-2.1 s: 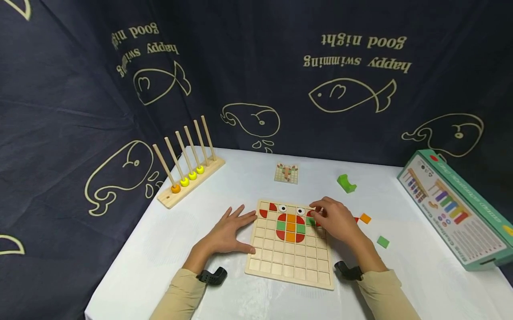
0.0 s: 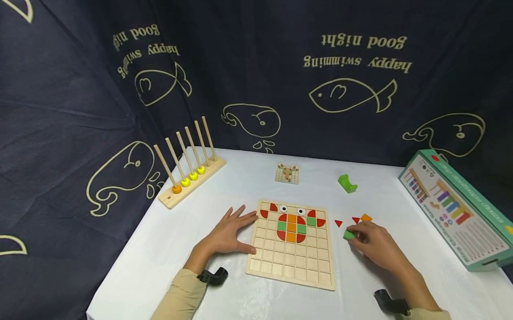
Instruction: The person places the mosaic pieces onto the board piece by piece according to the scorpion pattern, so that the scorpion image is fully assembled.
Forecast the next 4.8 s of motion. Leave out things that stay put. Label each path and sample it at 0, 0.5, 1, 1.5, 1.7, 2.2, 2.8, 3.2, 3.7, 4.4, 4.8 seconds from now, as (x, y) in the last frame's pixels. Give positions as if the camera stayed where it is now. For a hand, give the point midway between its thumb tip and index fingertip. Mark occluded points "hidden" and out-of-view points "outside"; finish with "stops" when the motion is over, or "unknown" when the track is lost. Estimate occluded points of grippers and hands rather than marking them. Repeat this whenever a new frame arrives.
green square tile: (350, 235) (328, 236) (316, 238) (303, 233) (295, 227) (280, 217) (274, 215) stops
right hand: (351, 237) (329, 238) (317, 240) (303, 236) (295, 230) (279, 219) (273, 218) (272, 218) (273, 218) (283, 220) (304, 220)

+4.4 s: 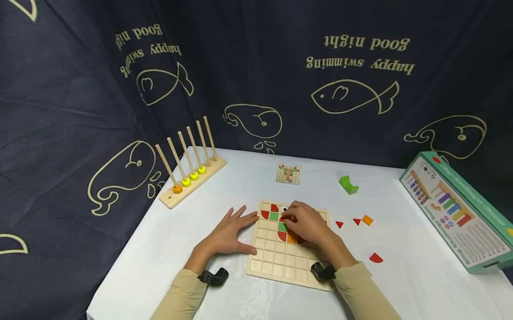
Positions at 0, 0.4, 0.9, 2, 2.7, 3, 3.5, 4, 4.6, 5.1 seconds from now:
orange square tile: (367, 220) (367, 220) hidden (365, 221) (346, 222) (329, 226) (311, 236) (295, 247) (291, 249) (291, 249)
right hand: (284, 221) (305, 221) (340, 221) (367, 224) (348, 224) (330, 228) (310, 239) (294, 249) (290, 253) (302, 249)

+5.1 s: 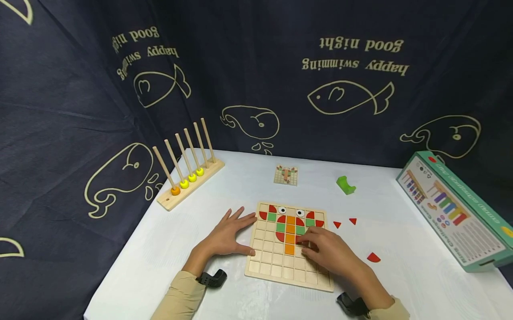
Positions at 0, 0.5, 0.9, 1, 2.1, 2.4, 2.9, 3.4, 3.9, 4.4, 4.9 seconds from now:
red quarter-circle tile: (374, 258) (374, 258) (374, 258) (374, 258) (351, 255) (333, 252) (307, 256) (290, 258) stops
right hand: (300, 249) (341, 243) (369, 247) (376, 250) (349, 259) (331, 257) (305, 260) (288, 262) (289, 264) (309, 251) (339, 229)

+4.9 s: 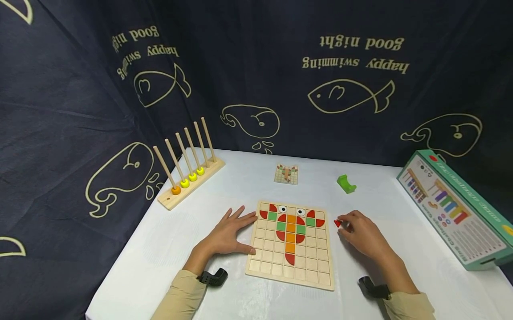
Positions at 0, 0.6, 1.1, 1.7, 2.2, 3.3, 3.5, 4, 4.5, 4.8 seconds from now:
small red triangle tile: (337, 223) (337, 230) (337, 232) (321, 241) (304, 254) (299, 264) stops
right hand: (340, 228) (339, 234) (340, 236) (322, 244) (305, 258) (301, 267) (302, 264) (304, 263) (306, 259) (327, 239)

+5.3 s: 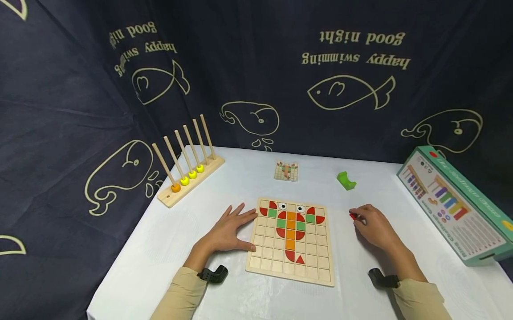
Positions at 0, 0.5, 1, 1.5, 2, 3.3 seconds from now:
small red triangle tile: (354, 216) (351, 221) (343, 229) (318, 249) (304, 265) hidden
right hand: (356, 217) (351, 224) (342, 231) (317, 254) (302, 271) unknown

